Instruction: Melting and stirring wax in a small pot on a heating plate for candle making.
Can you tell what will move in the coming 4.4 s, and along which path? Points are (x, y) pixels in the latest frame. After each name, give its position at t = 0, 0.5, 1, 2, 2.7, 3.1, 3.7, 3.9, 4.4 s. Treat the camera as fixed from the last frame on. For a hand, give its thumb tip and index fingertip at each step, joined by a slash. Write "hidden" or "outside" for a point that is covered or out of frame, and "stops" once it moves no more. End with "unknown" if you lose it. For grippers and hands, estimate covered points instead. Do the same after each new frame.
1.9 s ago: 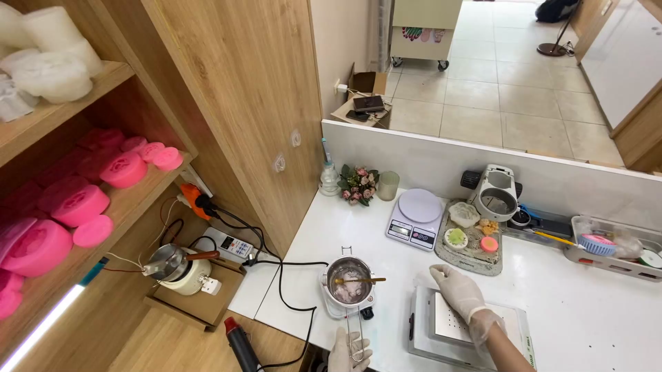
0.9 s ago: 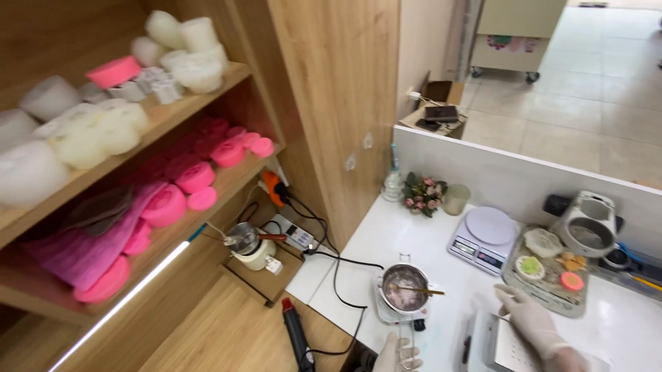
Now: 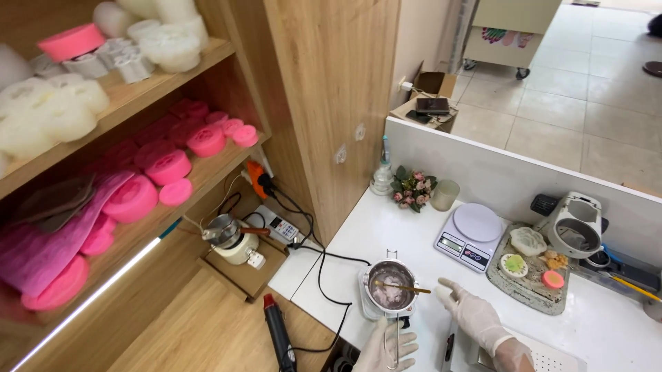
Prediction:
gold stirring spoon: (403, 288) (406, 289) (406, 286) (404, 274) (403, 282) (401, 283) (417, 277) stops
left hand: (381, 317)/(401, 325) (381, 326)/(407, 339) stops
right hand: (441, 288)/(445, 278) (421, 288)/(425, 288) (422, 282)/(424, 287) (411, 269)/(408, 268) (402, 277)/(402, 278) (396, 271)/(398, 274) (460, 277)/(464, 279) (464, 281)/(461, 290) (464, 283)/(461, 293)

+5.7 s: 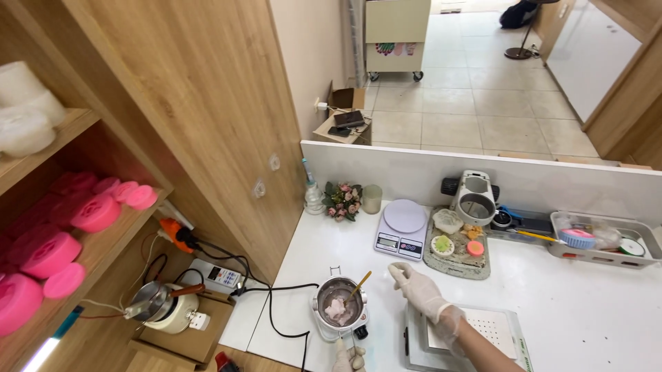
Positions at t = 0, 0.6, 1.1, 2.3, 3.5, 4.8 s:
gold stirring spoon: (359, 285) (345, 299) (342, 304) (348, 293) stops
right hand: (392, 268)/(395, 267) (346, 284)/(348, 287) (336, 288)/(343, 298) (350, 294)/(345, 288) (346, 298)/(343, 295) (349, 293)/(350, 295)

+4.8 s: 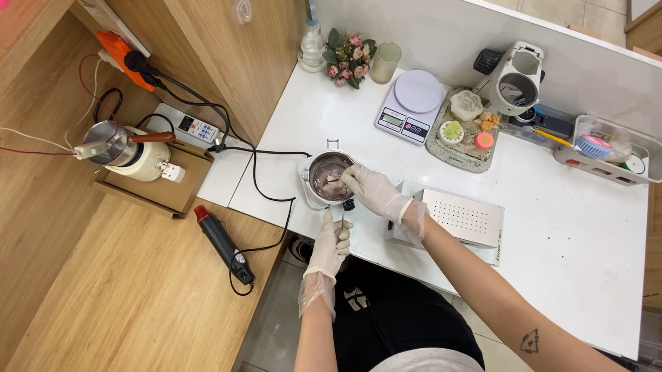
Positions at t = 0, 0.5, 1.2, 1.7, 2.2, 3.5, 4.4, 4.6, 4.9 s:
right hand: (346, 178)/(346, 180) (349, 164)/(352, 168) (336, 170)/(340, 172) (338, 164)/(344, 173) (349, 157)/(347, 170) (342, 164)/(343, 178) (342, 158)/(340, 170) (339, 163)/(337, 174) (336, 167)/(335, 179)

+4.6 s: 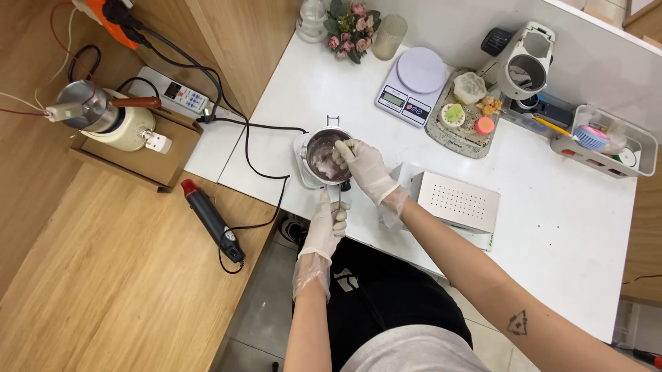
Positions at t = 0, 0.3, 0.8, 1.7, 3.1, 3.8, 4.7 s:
gold stirring spoon: (342, 154) (340, 158) (338, 155) (352, 153) (348, 149) (348, 140) (345, 145)
right hand: (339, 144)/(336, 155) (336, 148)/(334, 160) (337, 146)/(336, 162) (355, 138)/(350, 152) (347, 137)/(346, 151) (344, 128)/(347, 148) (341, 132)/(339, 147)

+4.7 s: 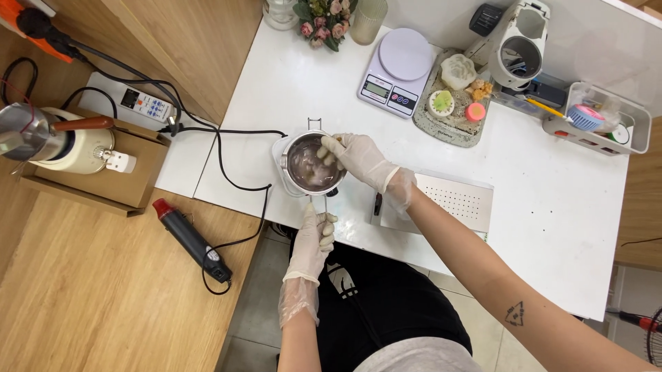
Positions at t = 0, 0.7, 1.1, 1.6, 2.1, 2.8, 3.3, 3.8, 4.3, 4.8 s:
gold stirring spoon: (330, 153) (334, 147) (324, 149) (335, 145) (343, 156) (343, 156) (343, 156) (343, 156) (343, 156) (352, 153)
left hand: (308, 204)/(332, 221) (306, 202)/(330, 221) (305, 203)/(329, 220) (306, 201)/(330, 220) (309, 203)/(333, 220) (274, 206)/(263, 207) outside/(517, 207) unknown
right hand: (324, 140)/(323, 156) (332, 130)/(331, 146) (322, 137)/(317, 147) (336, 127)/(335, 141) (380, 147)/(384, 139) (424, 153)/(420, 161) (419, 154)/(417, 161) (415, 155)/(411, 165) (376, 135)/(381, 127) (352, 136)/(348, 140)

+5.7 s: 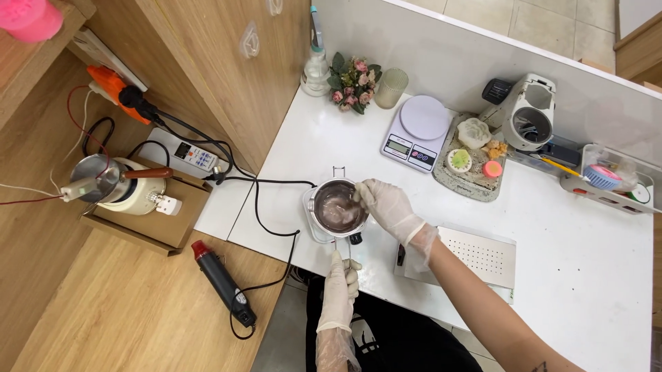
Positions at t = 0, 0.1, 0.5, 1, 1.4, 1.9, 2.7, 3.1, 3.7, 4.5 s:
gold stirring spoon: (357, 200) (352, 208) (350, 203) (341, 201) (339, 200) (336, 202) (328, 202) (359, 200) (355, 212) (355, 212)
right hand: (359, 185)/(358, 202) (355, 194)/(351, 209) (349, 196)/(352, 211) (341, 192)/(339, 204) (341, 192)/(337, 202) (347, 184)/(343, 198) (334, 191)/(334, 203) (362, 190)/(358, 197) (450, 203)/(442, 207) unknown

